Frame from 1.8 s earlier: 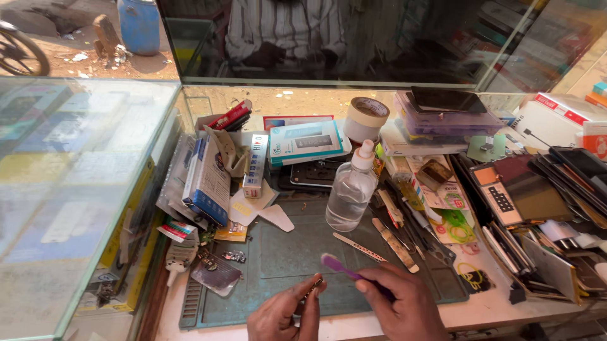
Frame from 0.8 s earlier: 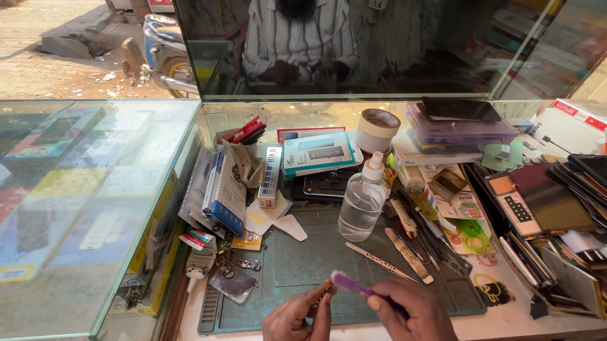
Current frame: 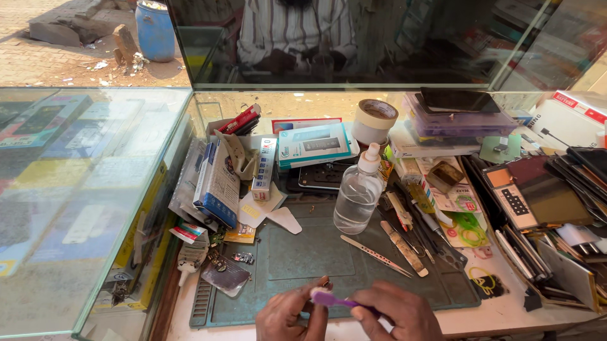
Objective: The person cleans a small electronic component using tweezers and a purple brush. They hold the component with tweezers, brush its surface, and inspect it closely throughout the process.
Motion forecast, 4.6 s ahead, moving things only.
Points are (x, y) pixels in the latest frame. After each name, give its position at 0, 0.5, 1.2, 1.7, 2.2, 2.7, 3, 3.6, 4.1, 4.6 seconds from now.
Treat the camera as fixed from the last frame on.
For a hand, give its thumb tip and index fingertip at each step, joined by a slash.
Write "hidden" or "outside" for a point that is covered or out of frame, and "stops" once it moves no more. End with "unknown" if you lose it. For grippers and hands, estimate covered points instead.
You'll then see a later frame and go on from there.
purple toothbrush: (357, 306) (364, 300) (370, 285) (371, 280) (368, 279) (370, 284) (375, 289) (384, 308) (386, 293) (392, 291)
small circuit board: (318, 294) (320, 294) (321, 288) (324, 286) (328, 289) (338, 294) (341, 297) (348, 299) (351, 298) (342, 292)
left hand: (320, 298)/(321, 281) (326, 295)/(325, 279) (323, 289)/(326, 276) (324, 288)/(325, 276) (331, 294)/(332, 279) (343, 301)/(344, 285) (345, 307)/(342, 281) (346, 306)/(346, 292) (343, 304)/(345, 293) (337, 298)/(343, 283)
right hand: (358, 302)/(356, 287) (365, 297)/(363, 287) (367, 296)/(366, 280) (372, 288)/(372, 278) (363, 293)/(359, 282) (354, 299)/(355, 291) (362, 302)/(360, 281) (362, 307)/(359, 294) (359, 304)/(356, 290) (358, 302)/(356, 284)

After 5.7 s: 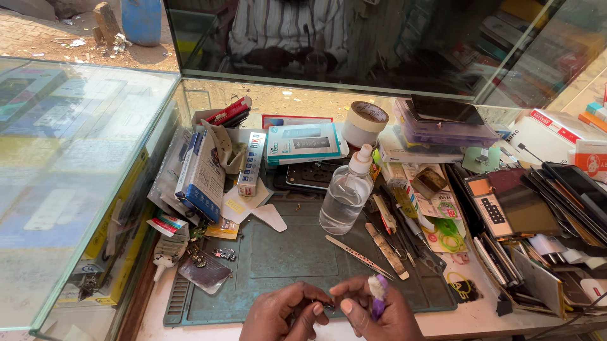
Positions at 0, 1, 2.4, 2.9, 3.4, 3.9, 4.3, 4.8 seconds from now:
purple toothbrush: (377, 304) (381, 297) (361, 286) (359, 285) (350, 284) (349, 273) (336, 291) (334, 296)
small circuit board: (329, 307) (324, 297) (317, 294) (313, 289) (312, 286) (301, 275) hidden hidden
left hand: (318, 306)/(323, 303) (324, 307)/(322, 287) (313, 298)/(314, 296) (307, 291)/(313, 283) (305, 287)/(318, 281) (291, 276)/(309, 266) (292, 278)/(309, 266) (297, 286)/(311, 266)
right hand: (345, 305)/(338, 297) (340, 308)/(341, 292) (329, 294)/(327, 273) (326, 294)/(327, 284) (326, 290)/(331, 271) (337, 274)/(352, 284) (333, 280)/(349, 290) (330, 284)/(345, 290)

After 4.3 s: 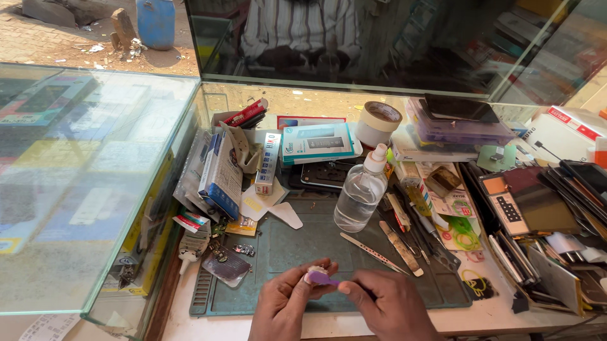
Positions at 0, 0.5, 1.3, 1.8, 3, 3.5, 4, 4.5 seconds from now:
purple toothbrush: (351, 287) (349, 291) (357, 269) (361, 266) (351, 270) (362, 277) (358, 303) (358, 310)
small circuit board: hidden hidden (311, 270) (311, 273) (308, 268) (317, 277) (323, 286) (329, 295)
left hand: (308, 273)/(324, 262) (314, 282)/(326, 263) (300, 273)/(315, 258) (300, 273)/(317, 261) (298, 270)/(311, 254) (307, 280)/(320, 264) (325, 302)/(331, 272) (331, 305)/(330, 267)
right hand: (349, 276)/(364, 286) (345, 279)/(360, 286) (346, 273)/(361, 281) (348, 269)/(367, 280) (345, 270)/(360, 276) (341, 291)/(348, 275) (346, 301)/(344, 282) (341, 298)/(346, 286)

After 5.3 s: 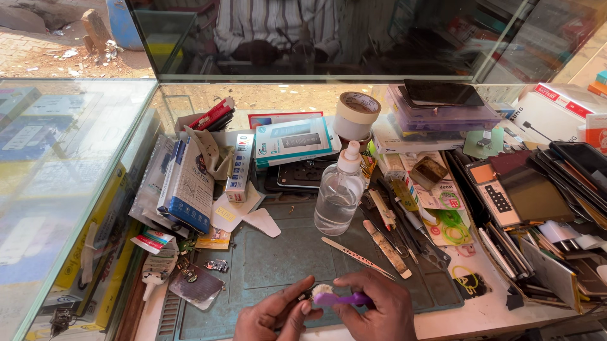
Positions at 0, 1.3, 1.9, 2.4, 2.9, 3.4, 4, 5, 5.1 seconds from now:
purple toothbrush: (351, 299) (401, 284) (384, 288) (395, 270) (343, 276) (346, 278) (343, 288) (397, 247) (415, 239)
small circuit board: (307, 295) (329, 312) (331, 311) (308, 290) (289, 276) (294, 278) (298, 289) (305, 284) (309, 289)
left hand: (307, 305)/(306, 281) (323, 322)/(331, 297) (325, 320)/(332, 297) (301, 299)/(305, 275) (284, 287)/(283, 266) (291, 288)/(281, 258) (291, 294)/(275, 249) (301, 296)/(300, 269) (305, 298)/(308, 276)
right hand: (336, 300)/(342, 281) (367, 265)/(369, 255) (359, 277)/(360, 253) (379, 278)/(375, 268) (349, 282)/(368, 291) (352, 279)/(371, 289) (348, 288)/(370, 297) (397, 256)/(391, 255) (414, 252)/(405, 248)

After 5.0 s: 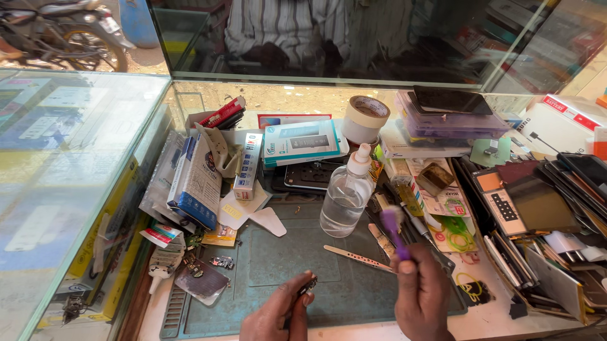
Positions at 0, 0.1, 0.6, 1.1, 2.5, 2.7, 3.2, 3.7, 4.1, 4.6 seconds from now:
purple toothbrush: (402, 251) (420, 244) (423, 243) (412, 244) (400, 250) (385, 281) (412, 282) (412, 284) (421, 286) (423, 285)
small circuit board: (308, 285) (312, 290) (316, 294) (319, 297) (323, 299) (311, 297) (283, 292) (302, 301) (306, 301) (312, 301)
left hand: (304, 297)/(304, 270) (308, 299)/(311, 277) (310, 302)/(313, 282) (312, 306)/(317, 284) (316, 309)/(322, 287) (322, 310)/(330, 295) (279, 298)/(274, 273) (298, 308)/(286, 276) (300, 306)/(282, 272) (302, 306)/(307, 285)
right hand: (402, 261)/(396, 259) (419, 257)/(410, 252) (400, 248)/(406, 236) (391, 247)/(392, 235) (381, 252)/(382, 239) (371, 270)/(372, 256) (391, 267)/(393, 258) (393, 271)/(393, 259) (403, 272)/(396, 259) (407, 271)/(400, 262)

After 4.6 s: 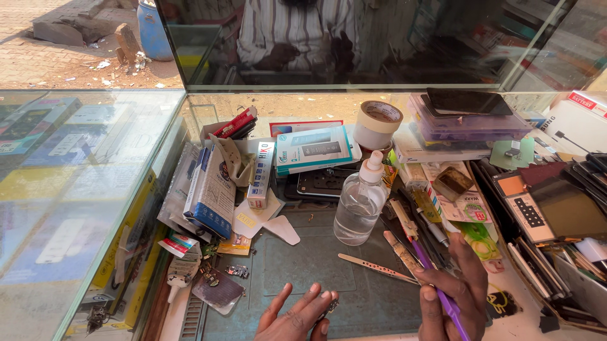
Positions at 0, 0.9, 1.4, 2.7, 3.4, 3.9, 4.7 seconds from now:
purple toothbrush: (443, 296) (441, 270) (439, 269) (472, 267) (465, 289) (467, 286) (461, 283)
left hand: (319, 314)/(323, 293) (324, 315)/(331, 301) (327, 313)/(335, 296) (315, 304)/(321, 294) (344, 328)/(340, 308) (336, 333)/(337, 314) (336, 327)/(338, 312)
right hand: (426, 281)/(418, 271) (412, 266)/(406, 261) (409, 260)/(403, 261) (489, 262)/(441, 244) (468, 289)/(425, 256) (473, 285)/(427, 255) (464, 283)/(421, 260)

